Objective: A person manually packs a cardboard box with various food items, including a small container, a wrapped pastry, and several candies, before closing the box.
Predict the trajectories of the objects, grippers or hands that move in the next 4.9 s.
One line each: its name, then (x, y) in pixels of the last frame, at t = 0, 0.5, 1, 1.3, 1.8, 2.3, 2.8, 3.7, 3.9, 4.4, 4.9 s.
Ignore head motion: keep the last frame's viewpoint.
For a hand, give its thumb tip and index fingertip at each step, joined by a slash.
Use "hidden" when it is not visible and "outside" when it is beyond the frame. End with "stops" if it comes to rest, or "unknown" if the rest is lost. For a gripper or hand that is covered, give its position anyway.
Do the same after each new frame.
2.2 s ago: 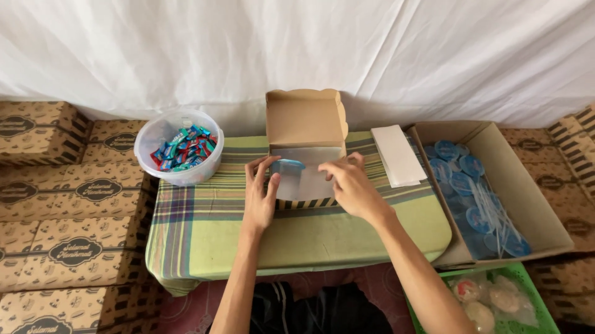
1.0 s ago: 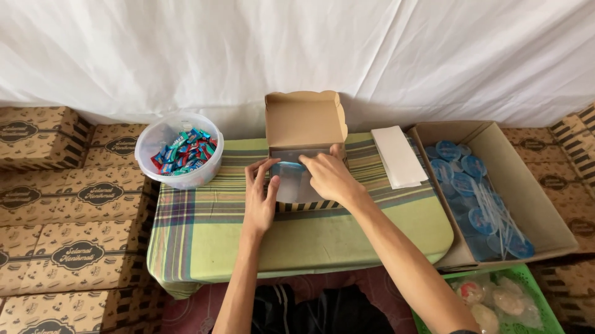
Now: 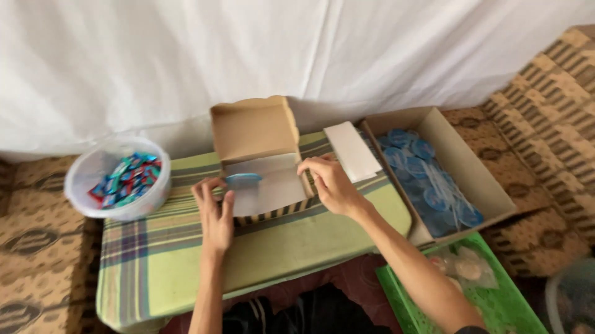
wrapped pastry with red topping: (469, 268) (469, 268) (469, 268) (469, 268) (463, 259) (478, 286) (488, 278) (496, 280) (497, 279) (487, 269) (483, 266)
wrapped pale round pastry: (447, 287) (447, 287) (447, 287) (447, 287) (444, 285) (443, 312) stops
right hand: (319, 177)/(297, 175) (442, 200)/(423, 194) (497, 264)/(512, 249) (474, 269)/(491, 260) (450, 273)/(483, 252) (462, 295)/(473, 284) (457, 295)/(465, 267) (462, 281)/(470, 267) (459, 278)/(467, 259) (467, 269)/(466, 262) (506, 275)/(503, 266)

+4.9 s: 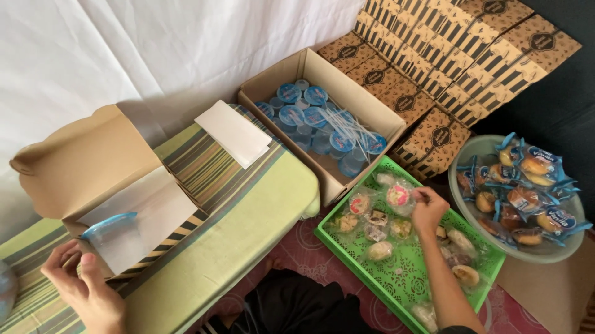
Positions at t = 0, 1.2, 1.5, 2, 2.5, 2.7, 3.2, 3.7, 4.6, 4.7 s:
wrapped cream and purple pastry: hidden (386, 183) (331, 176) (196, 214) (97, 254) (79, 259) (82, 248) (89, 262) (67, 248) (67, 246)
wrapped pastry with red topping: (399, 196) (415, 223) (421, 232) (421, 232) hidden hidden hidden hidden hidden hidden
left hand: (87, 258)/(74, 246) (75, 262)/(62, 249) (80, 264)/(64, 250) (78, 266)/(68, 253) (99, 289)/(80, 252) (66, 294)/(84, 276) (76, 278)/(81, 286) (59, 282)/(53, 283) (46, 287)/(4, 284) (56, 283)/(32, 278)
right hand: (417, 196)/(414, 189) (406, 205)/(407, 191) (356, 191)/(358, 184) (211, 210)/(222, 199) (107, 241)/(110, 218) (89, 250)/(94, 226) (80, 260)/(102, 209) (71, 235)/(89, 234) (63, 251)/(62, 208) (69, 250)/(67, 211)

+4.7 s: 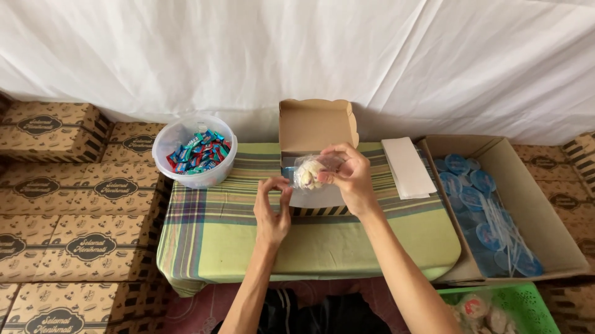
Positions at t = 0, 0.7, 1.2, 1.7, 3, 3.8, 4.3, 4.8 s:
wrapped cream and purple pastry: (310, 173) (316, 190) (317, 188) (317, 177) (332, 194) (330, 195) stops
left hand: (288, 189)/(283, 178) (284, 189)/(289, 185) (297, 189)/(288, 181) (298, 188)/(289, 178) (321, 205)/(318, 192) (321, 200)/(314, 196) (319, 201)/(315, 192) (320, 206)/(315, 199)
right hand: (311, 175)/(321, 152) (325, 174)/(331, 180) (329, 178)/(332, 173) (316, 160)/(319, 163) (348, 187)/(343, 182) (348, 184)/(342, 188) (348, 196)/(338, 193) (352, 204)/(343, 188)

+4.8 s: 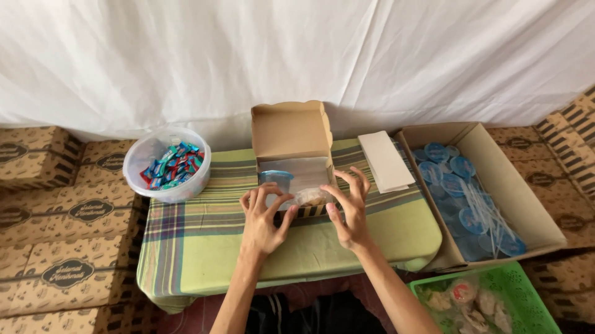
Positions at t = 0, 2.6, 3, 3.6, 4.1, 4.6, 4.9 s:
blue Susu Vanila bun packet: hidden outside outside (557, 284) (394, 214) (388, 206) (386, 208)
right hand: (328, 202)/(319, 187) outside outside (576, 284)/(583, 274) (410, 203)/(418, 189) (380, 223)/(389, 192) (367, 229)/(372, 192)

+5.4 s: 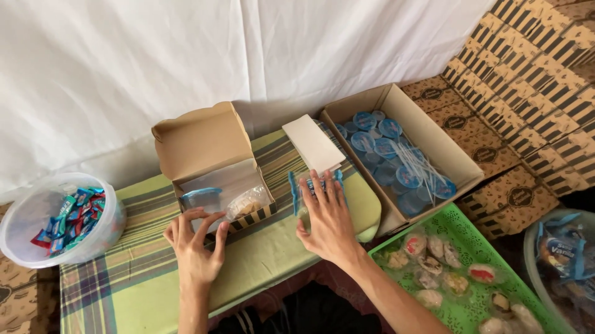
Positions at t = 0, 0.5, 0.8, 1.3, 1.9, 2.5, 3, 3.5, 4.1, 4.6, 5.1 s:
blue Susu Vanila bun packet: (315, 191) (316, 192) (317, 193) (317, 191) (317, 190) (320, 195) (313, 201) (267, 166) (229, 186) (228, 192) (230, 195)
left hand: (228, 223)/(225, 214) (228, 223)/(223, 214) (229, 224)/(222, 213) (227, 222)/(221, 213) (228, 222)/(222, 217) (228, 219)/(222, 219) (228, 221)/(223, 221) (225, 223)/(220, 220) (224, 223)/(219, 218) (223, 224)/(218, 227) (223, 224)/(218, 228)
right hand: (302, 221)/(305, 178) (301, 222)/(303, 181) (300, 224)/(304, 181) (297, 207)/(297, 176) (299, 204)/(297, 175) (344, 180)/(352, 160) (322, 202)/(338, 159) (273, 173)/(283, 135) (239, 180)/(231, 170) (225, 184)/(220, 176) (229, 184)/(214, 171)

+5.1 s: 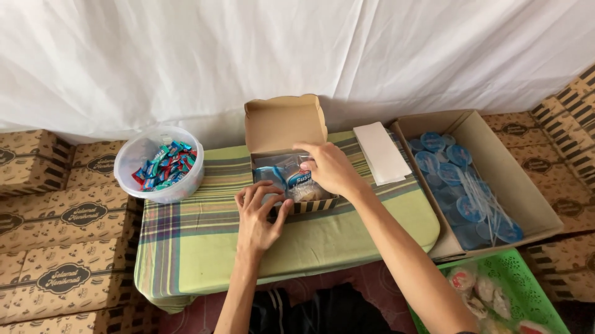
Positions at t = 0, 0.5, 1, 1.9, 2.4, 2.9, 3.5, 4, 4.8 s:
striped cardboard snack box with lid: (290, 156) (290, 156) (290, 156) (290, 156) (290, 156) (289, 157) (300, 167) (289, 157) (287, 158)
wrapped cream and purple pastry: (310, 192) (310, 192) (310, 192) (310, 192) (310, 192) (307, 193) (310, 204) (308, 193) (307, 191)
blue Susu Vanila bun packet: (300, 176) (299, 169) (303, 164) (303, 166) (303, 166) (303, 168) (314, 180) (305, 168) (303, 168)
left hand: (293, 200)/(286, 203) (292, 199)/(286, 198) (291, 197)/(286, 194) (281, 194)/(280, 187) (280, 192)/(282, 183) (256, 204)/(271, 179) (264, 233)/(274, 203) (258, 208)/(269, 188) (190, 173)/(195, 149)
right hand: (303, 166)/(292, 152) (308, 167)/(302, 158) (283, 181)/(286, 160) (323, 192)/(314, 179) (321, 197)/(312, 182) (321, 193)/(312, 183) (323, 207)/(326, 200) (325, 193)/(320, 187) (324, 190)/(318, 185)

